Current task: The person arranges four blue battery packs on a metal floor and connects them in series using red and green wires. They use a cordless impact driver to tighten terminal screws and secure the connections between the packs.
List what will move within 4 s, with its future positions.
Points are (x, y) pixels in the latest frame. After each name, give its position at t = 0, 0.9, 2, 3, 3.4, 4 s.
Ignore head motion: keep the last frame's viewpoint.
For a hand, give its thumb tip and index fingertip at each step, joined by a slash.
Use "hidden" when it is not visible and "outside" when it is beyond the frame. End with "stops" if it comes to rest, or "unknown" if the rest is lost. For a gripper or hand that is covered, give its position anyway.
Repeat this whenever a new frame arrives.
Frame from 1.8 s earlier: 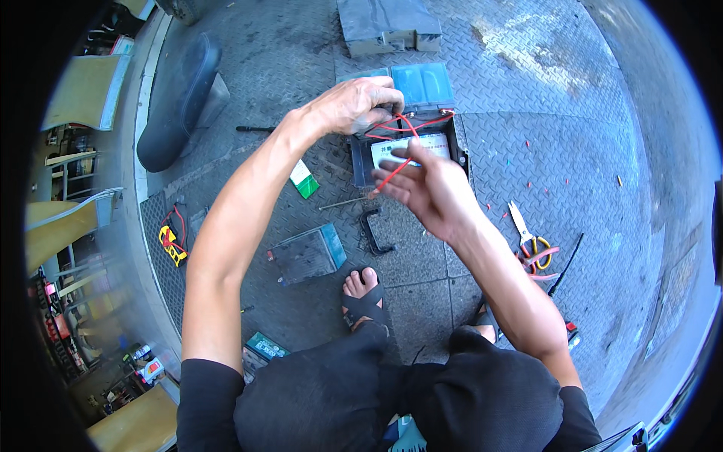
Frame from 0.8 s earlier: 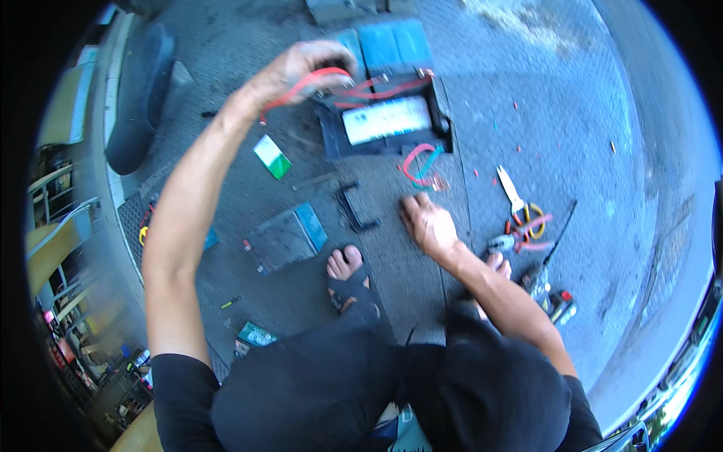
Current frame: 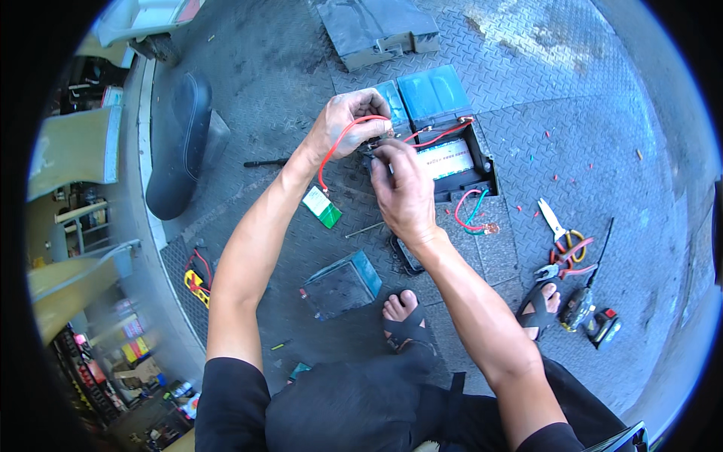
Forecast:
thick red wire with ring terminals: (342, 133) (363, 149) (373, 155) (370, 152) (363, 147) (352, 132)
left hand: (387, 126)/(383, 121) (392, 136)/(392, 128) (401, 135)/(400, 126) (400, 138)/(399, 131) (397, 137)/(397, 127) (392, 132)/(392, 128)
right hand: (378, 161)/(380, 149) (391, 142)/(399, 142) (395, 141)/(399, 139) (404, 139)/(393, 140) (400, 137)/(385, 137) (479, 227)/(482, 213)

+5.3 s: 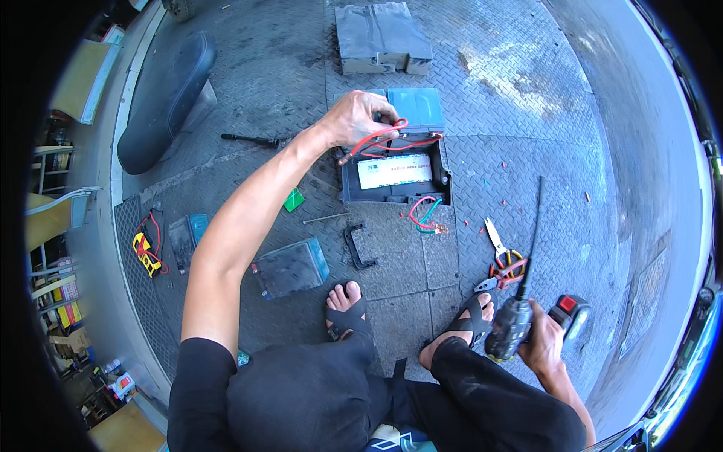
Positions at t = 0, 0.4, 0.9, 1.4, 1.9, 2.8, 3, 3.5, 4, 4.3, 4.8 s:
thick red wire with ring terminals: (373, 136) (364, 112) (366, 114) (368, 120) (368, 94) (369, 94) (375, 106) (378, 118) (365, 113) (366, 115) (364, 108)
cordless impact driver: (531, 324) (456, 306) (449, 284) (447, 278) (446, 275) (443, 274) (441, 273) (444, 272) (441, 276) (441, 282) (431, 277)
long black socket extension: (534, 235) (417, 214) (411, 193) (410, 191) (409, 191) (410, 191) (409, 189) (410, 189) (409, 190) (405, 199) (391, 196)
right hand: (523, 337)/(531, 300) (452, 324)/(448, 281) (446, 302)/(443, 262) (446, 291)/(441, 259) (446, 288)/(440, 257) (440, 291)/(437, 259) (437, 290)/(435, 258) (440, 288)/(435, 252) (444, 290)/(438, 253) (444, 293)/(435, 261) (431, 291)/(425, 257)

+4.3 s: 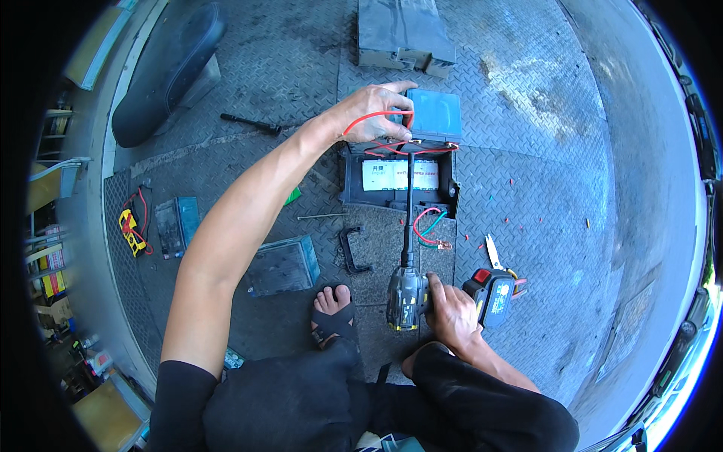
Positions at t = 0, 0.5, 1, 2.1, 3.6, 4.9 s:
cordless impact driver: (437, 299) (428, 295) (426, 293) (424, 292) (420, 289) (427, 293)
long black socket extension: (409, 208) (395, 204) stops
right hand: (435, 306)/(431, 273) (423, 304)/(421, 269) (422, 302)/(418, 272) (419, 304)/(416, 263) (414, 300)/(413, 264) (424, 301)/(418, 268)

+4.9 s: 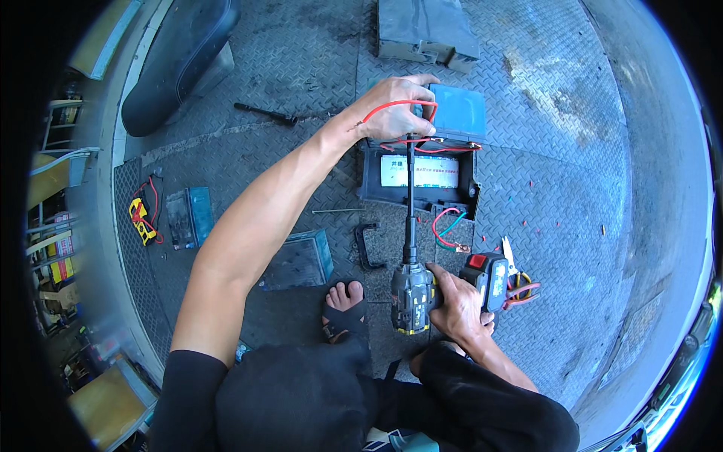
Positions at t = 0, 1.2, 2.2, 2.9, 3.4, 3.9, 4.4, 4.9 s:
cordless impact driver: (441, 294) (442, 290) (458, 333) (461, 323) (506, 295) (452, 300) (416, 279) (368, 285)
long black socket extension: (410, 199) (410, 195) (353, 249) (451, 300) stops
yellow screwdriver bit: hidden hidden (208, 305) (208, 305) (212, 302) (314, 192) (371, 169) (418, 193)
left hand: (429, 132)/(421, 121) (428, 132)/(421, 120) (359, 252)/(368, 268) (262, 204)/(264, 203) (226, 294)/(227, 300) (332, 202)/(337, 186) (376, 188)/(382, 177) (400, 167)/(404, 171)
right hand: (437, 302)/(433, 268) (441, 299)/(434, 256) (452, 346)/(440, 315) (457, 331)/(461, 298) (491, 312)/(494, 284) (416, 324)/(412, 299) (387, 288)/(384, 262) (368, 280)/(362, 255)

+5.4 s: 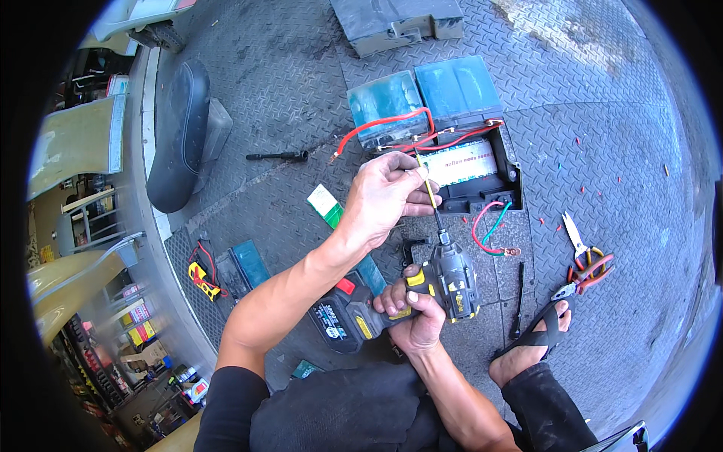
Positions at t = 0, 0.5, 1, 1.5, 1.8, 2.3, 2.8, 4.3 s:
thick red wire with ring terminals: (386, 120) (386, 120) (386, 120) (386, 120) (386, 120) (386, 120) (386, 120) (410, 181)
cordless impact driver: (409, 296) (407, 295) (394, 297) (389, 296) (393, 293) (398, 294) (401, 293) (602, 321)
left hand: (422, 168)/(423, 169) (424, 168)/(422, 173) (413, 85)/(400, 70) (415, 86)/(399, 72) (416, 86)/(400, 72) (417, 87)/(401, 73) (416, 89)/(401, 73) (379, 220)/(382, 224)
right hand: (412, 295)/(405, 271) (412, 289)/(405, 268) (407, 287)/(404, 266) (397, 290)/(395, 268) (396, 288)/(395, 266) (396, 289)/(396, 263) (399, 294)/(403, 249) (577, 191)/(566, 183)

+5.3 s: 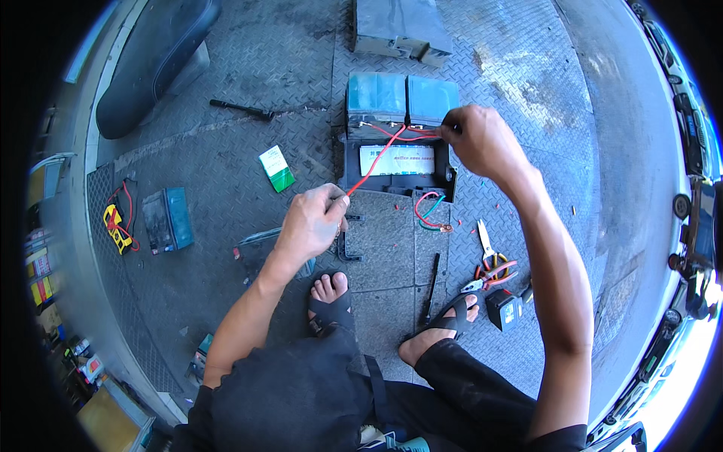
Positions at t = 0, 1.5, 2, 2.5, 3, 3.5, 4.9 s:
thick red wire with ring terminals: (374, 164) (364, 147) stops
blue and gray battery pack: (267, 253) (267, 253) (267, 253) (280, 252) (298, 265) (309, 261) (403, 183)
white printed card: (398, 159) (398, 159) (398, 159) (398, 159) (398, 159) (383, 160) (460, 273)
left hand: (346, 197)/(344, 206) (273, 164)/(281, 162) (221, 247)/(216, 246) (242, 227)/(265, 250) (262, 240)/(282, 259) (285, 229)/(309, 251) (409, 209)/(388, 155)
right hand: (444, 131)/(449, 129) (445, 137)/(439, 140) (399, 268)/(401, 252) (322, 301)/(334, 303) (406, 167)/(405, 161) (402, 169)/(408, 173) (454, 224)/(448, 191)

